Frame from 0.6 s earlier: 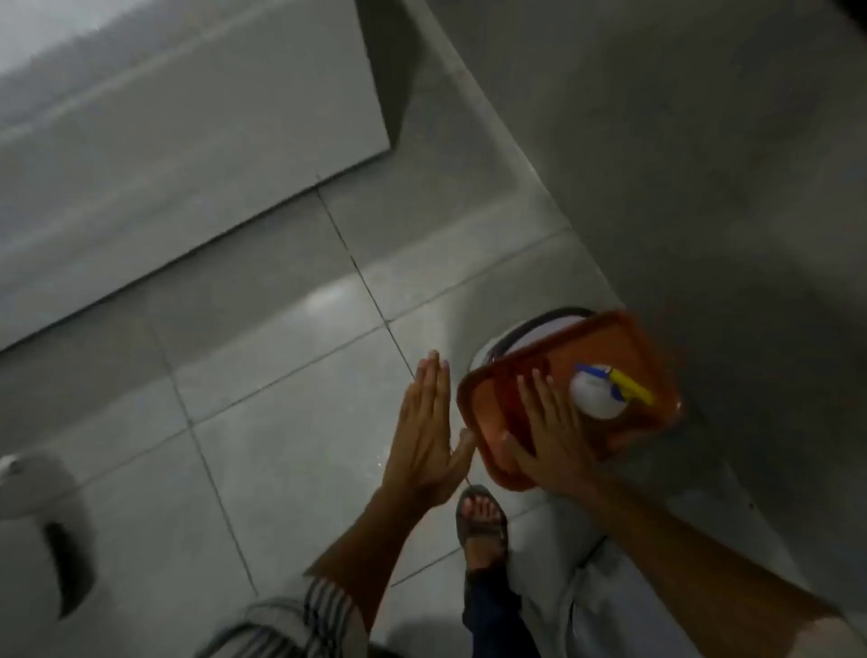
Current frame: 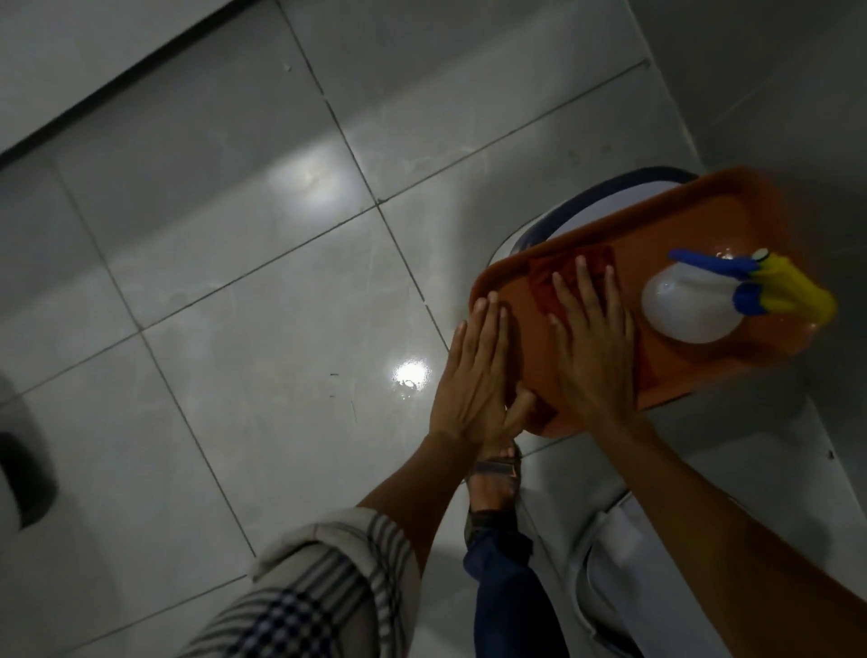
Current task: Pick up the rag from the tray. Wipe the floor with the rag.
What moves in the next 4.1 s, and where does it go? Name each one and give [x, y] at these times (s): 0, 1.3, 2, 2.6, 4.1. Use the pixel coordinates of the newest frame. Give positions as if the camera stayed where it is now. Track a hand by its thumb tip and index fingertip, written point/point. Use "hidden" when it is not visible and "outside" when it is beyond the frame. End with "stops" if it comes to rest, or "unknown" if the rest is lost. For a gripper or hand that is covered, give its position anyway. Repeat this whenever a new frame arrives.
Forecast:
red rag: [580, 305] [391, 379] [313, 374] [368, 408] [379, 358]
left hand: [532, 377]/[499, 310] [297, 445]/[271, 422] [290, 439]/[267, 418] [293, 436]/[265, 417] [298, 430]/[270, 405]
right hand: [553, 314]/[565, 271] [375, 398]/[394, 364] [305, 396]/[304, 361] [359, 434]/[356, 396] [361, 372]/[378, 339]

